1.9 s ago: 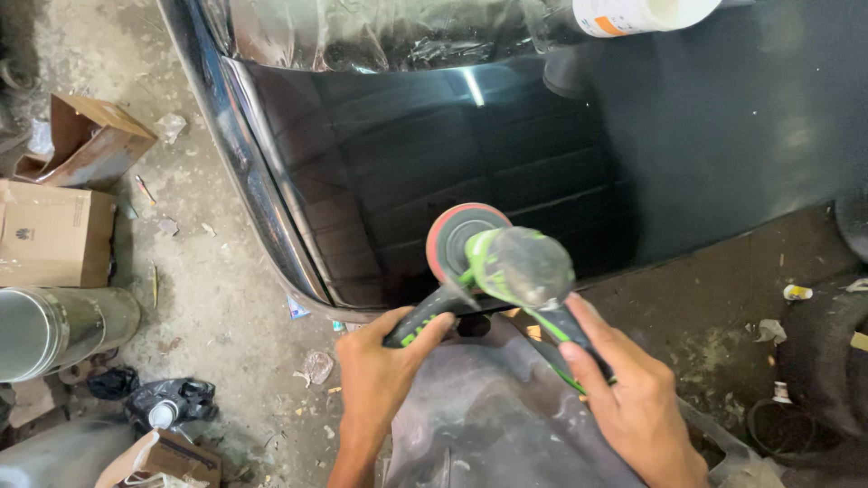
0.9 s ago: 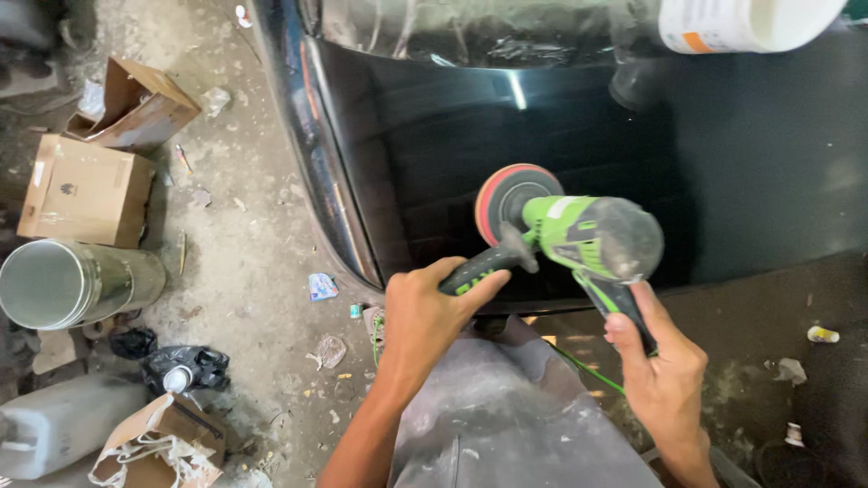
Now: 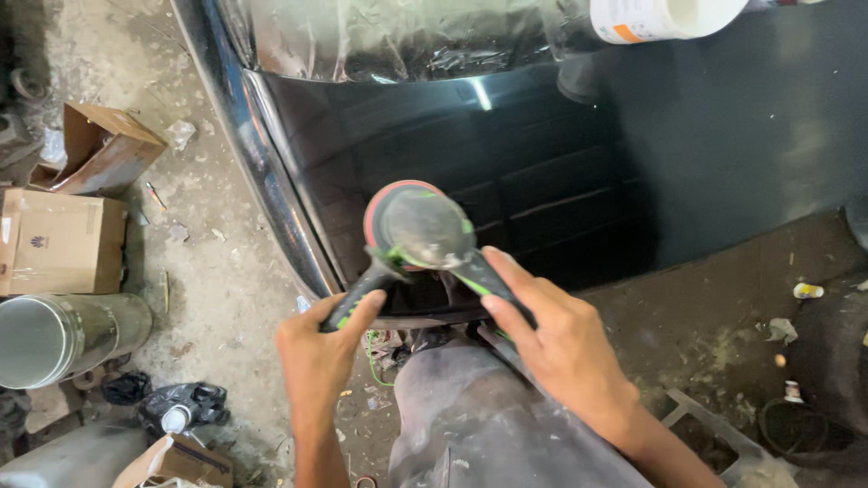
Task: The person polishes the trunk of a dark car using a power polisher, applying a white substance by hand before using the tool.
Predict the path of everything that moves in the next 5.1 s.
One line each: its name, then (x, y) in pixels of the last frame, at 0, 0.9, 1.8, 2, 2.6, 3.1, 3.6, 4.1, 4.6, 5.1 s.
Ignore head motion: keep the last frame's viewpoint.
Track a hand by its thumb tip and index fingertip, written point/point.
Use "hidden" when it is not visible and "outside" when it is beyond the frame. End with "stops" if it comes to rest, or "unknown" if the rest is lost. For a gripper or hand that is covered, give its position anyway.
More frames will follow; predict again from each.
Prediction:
green and black power polisher: (423, 237) (628, 197) (449, 180) (516, 169) (568, 131) (539, 97) (367, 105) (376, 108) (567, 121) (319, 131)
left hand: (374, 297)/(354, 299) (554, 236)/(514, 240) (394, 241)/(368, 243) (452, 229)/(423, 228) (505, 190)/(473, 191) (477, 161)/(447, 169) (334, 175)/(318, 180) (344, 179)/(328, 185) (506, 175)/(478, 183) (297, 203)/(283, 210)
right hand: (488, 300)/(493, 243) (665, 280)/(677, 243) (510, 246)/(518, 198) (573, 242)/(583, 195) (626, 202)/(641, 160) (595, 161)/(605, 121) (430, 151)/(436, 110) (446, 155)/(451, 113) (620, 190)/(629, 155) (382, 176)/(388, 132)

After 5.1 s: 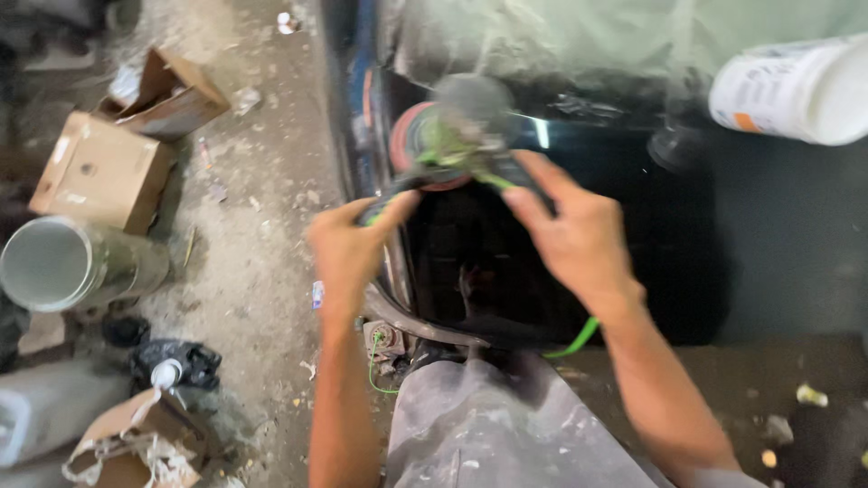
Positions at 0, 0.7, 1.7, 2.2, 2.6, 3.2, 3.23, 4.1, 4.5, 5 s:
green and black power polisher: (454, 136) (605, 194) (658, 216) (589, 146) (697, 161) (562, 137) (576, 137) (764, 173) (765, 190) (750, 196)
left hand: (407, 197)/(382, 200) (535, 241)/(499, 236) (587, 257)/(548, 250) (520, 204)/(481, 205) (617, 204)/(571, 198) (500, 195)/(459, 195) (511, 195)/(470, 195) (681, 216)/(630, 212) (685, 235)/(631, 231) (670, 242)/(619, 236)
right hand: (511, 194)/(525, 153) (649, 268)/(664, 232) (699, 294)/(716, 259) (647, 213)/(658, 177) (741, 233)/(747, 202) (626, 203)/(634, 166) (640, 205)/(648, 168) (813, 246)/(824, 216) (813, 266)/(818, 234) (791, 274)/(797, 245)

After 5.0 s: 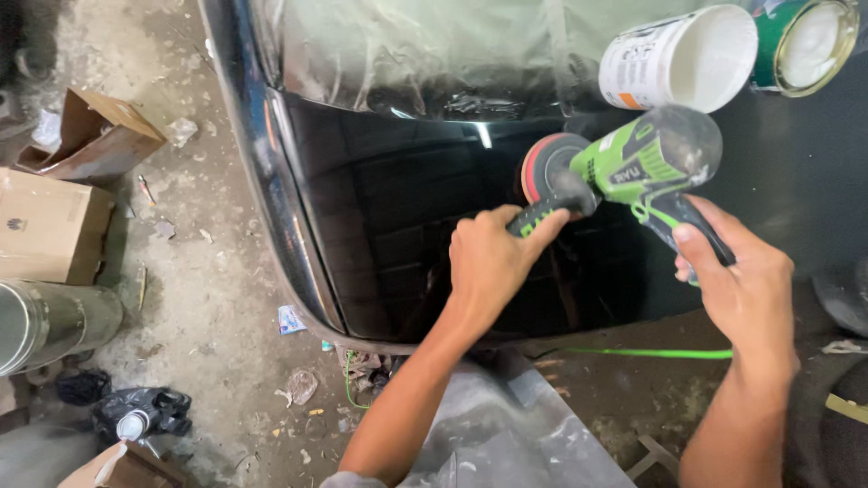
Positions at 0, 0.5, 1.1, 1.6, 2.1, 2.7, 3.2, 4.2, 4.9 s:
green and black power polisher: (631, 160) (445, 130) (295, 131) (531, 177) (367, 170) (490, 205) (451, 220) (533, 289) (455, 340)
left hand: (563, 216)/(524, 217) (400, 200)/(373, 202) (270, 200)/(260, 217) (471, 233)/(446, 234) (327, 236)/(310, 239) (433, 266)/(411, 263) (394, 282)/(376, 281) (467, 342)/(439, 332) (404, 404)/(379, 391)
right hand: (679, 230)/(684, 201) (503, 181)/(512, 149) (356, 168)/(368, 132) (579, 243)/(584, 211) (424, 226)/(432, 188) (544, 270)/(550, 232) (500, 284)/(509, 247) (577, 355)/(584, 329) (509, 394)/(517, 350)

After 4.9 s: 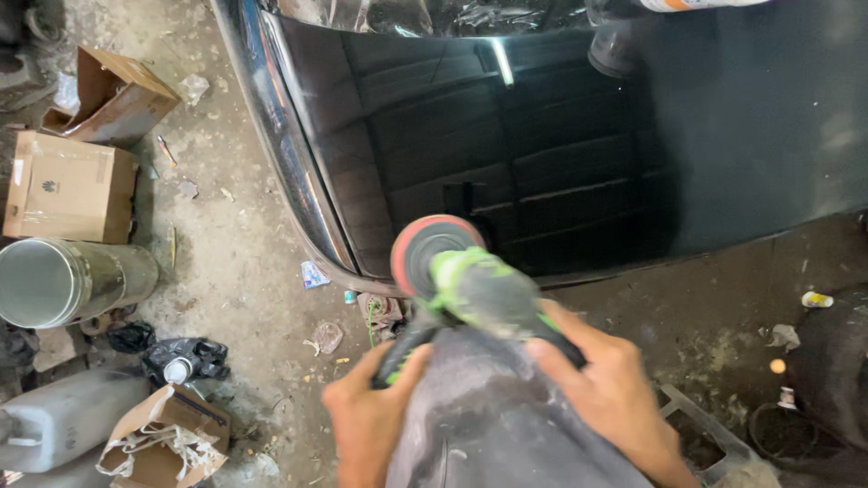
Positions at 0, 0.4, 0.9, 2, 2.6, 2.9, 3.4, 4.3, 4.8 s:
green and black power polisher: (475, 287) (549, 287) (396, 296) (502, 302) (635, 286) (668, 232) (680, 102) (672, 45) (659, 47)
left hand: (422, 352)/(396, 339) (481, 340)/(451, 324) (358, 366)/(334, 360) (439, 360)/(411, 345) (565, 335)/(530, 321) (598, 290)/(566, 288) (607, 174)/(563, 182) (598, 120)/(554, 139) (582, 121)/(541, 137)
right hand: (532, 342)/(542, 298) (596, 354)/(605, 319) (457, 345)/(461, 301) (547, 363)/(558, 322) (675, 357)/(683, 328) (720, 299)/(725, 267) (741, 166)/(734, 155) (737, 100)/(731, 108) (715, 102)/(707, 111)

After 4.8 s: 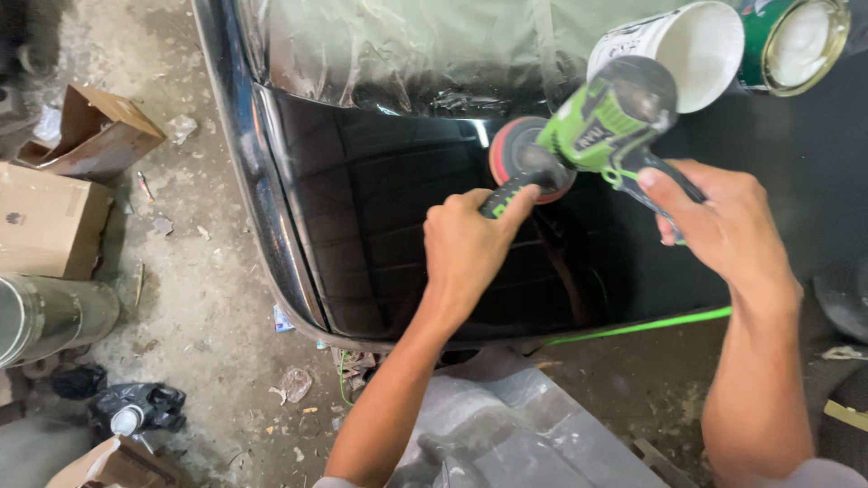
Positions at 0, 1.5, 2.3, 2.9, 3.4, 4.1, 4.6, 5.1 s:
green and black power polisher: (594, 127) (520, 331) (438, 369) (501, 375) (418, 361) (541, 353) (415, 354) (370, 328)
left hand: (532, 190)/(500, 200) (458, 385)/(431, 372) (375, 426)/(353, 403) (436, 430)/(414, 410) (362, 425)/(340, 407) (474, 408)/(446, 387) (358, 416)/(335, 399) (323, 397)/(305, 392)
right hand: (645, 174)/(642, 179) (561, 394)/(571, 365) (480, 440)/(485, 377) (546, 446)/(547, 402) (466, 431)/(469, 375) (581, 415)/(581, 424) (459, 420)/(465, 367) (431, 399)/(434, 352)

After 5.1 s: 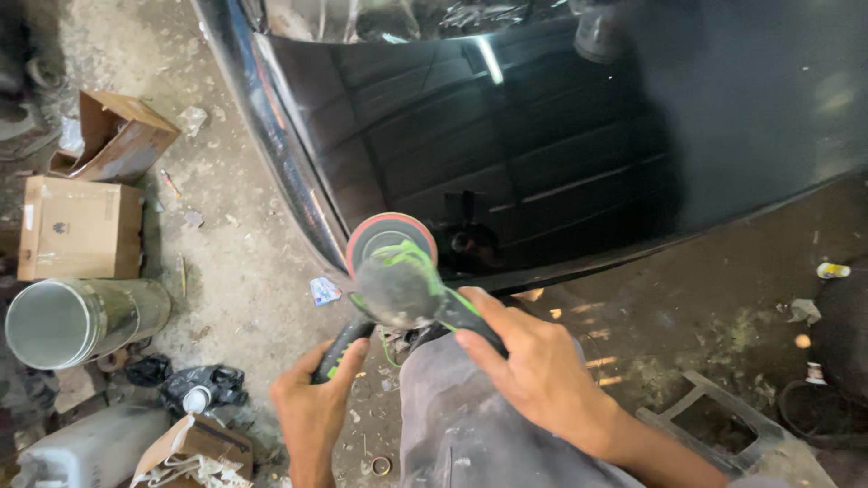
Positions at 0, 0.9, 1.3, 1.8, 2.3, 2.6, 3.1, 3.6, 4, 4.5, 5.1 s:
green and black power polisher: (397, 275) (686, 249) (628, 233) (449, 263) (385, 253) (512, 234) (706, 189) (583, 182) (469, 206) (341, 245) (533, 173)
left hand: (359, 347)/(342, 345) (611, 290)/(571, 285) (551, 279)/(521, 273) (391, 323)/(374, 313) (345, 322)/(329, 317) (455, 301)/(433, 301) (619, 241)/(588, 215) (502, 242)/(474, 220) (406, 274)/(385, 256) (319, 317)/(298, 307) (465, 245)/(437, 233)
right hand: (464, 336)/(463, 291) (729, 318)/(713, 304) (668, 301)/(663, 277) (495, 325)/(504, 277) (470, 327)/(464, 264) (589, 312)/(595, 255) (756, 276)/(766, 241) (636, 262)/(652, 220) (531, 275)/(547, 233) (407, 304)/(406, 246) (601, 246)/(614, 199)

